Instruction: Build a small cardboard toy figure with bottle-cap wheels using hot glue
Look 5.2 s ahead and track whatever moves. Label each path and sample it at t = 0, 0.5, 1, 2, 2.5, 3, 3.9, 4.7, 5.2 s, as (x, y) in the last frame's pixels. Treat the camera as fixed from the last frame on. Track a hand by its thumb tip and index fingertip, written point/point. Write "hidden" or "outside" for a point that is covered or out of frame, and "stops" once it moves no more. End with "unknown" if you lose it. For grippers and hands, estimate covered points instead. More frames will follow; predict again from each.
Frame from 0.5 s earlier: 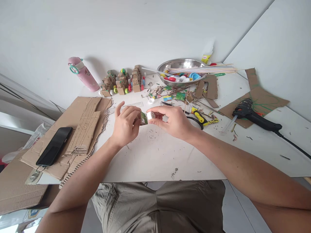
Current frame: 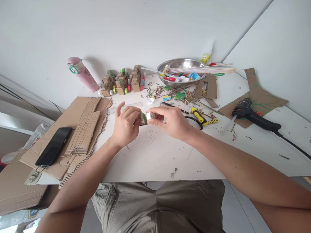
small cardboard chassis with stick axle: (143, 118) (144, 118) (143, 118) (142, 117) (138, 114) stops
white bottle cap: (149, 116) (147, 117) (150, 115) (149, 114) (144, 109) stops
black hot glue gun: (251, 113) (251, 113) (251, 113) (251, 113) (248, 113) (265, 63) (176, 104) stops
left hand: (136, 118)/(140, 122) (138, 116)/(142, 120) (136, 117)/(140, 120) (135, 116)/(138, 119) (131, 113)/(135, 115) stops
right hand: (144, 119)/(143, 117) (145, 119)/(142, 116) (149, 118)/(144, 116) (152, 117)/(141, 103) (230, 118)/(253, 119) (257, 63)/(234, 85) (172, 108)/(174, 121) stops

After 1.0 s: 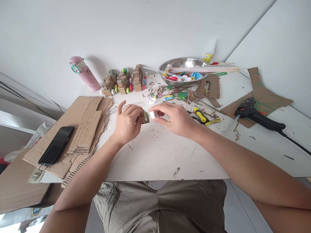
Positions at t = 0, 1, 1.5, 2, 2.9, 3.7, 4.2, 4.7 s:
small cardboard chassis with stick axle: (145, 117) (144, 117) (140, 113) stops
white bottle cap: (153, 115) (151, 113) (147, 109) stops
black hot glue gun: (254, 112) (254, 112) (251, 112) (271, 62) (180, 103) stops
left hand: (138, 116)/(142, 119) (137, 116)/(140, 118) (133, 113)/(137, 115) stops
right hand: (151, 117)/(147, 115) (154, 116)/(143, 102) (233, 118)/(257, 118) (264, 61)/(238, 84) (175, 107)/(177, 121) (174, 108)/(178, 120) (173, 107)/(176, 120) (177, 107)/(177, 120)

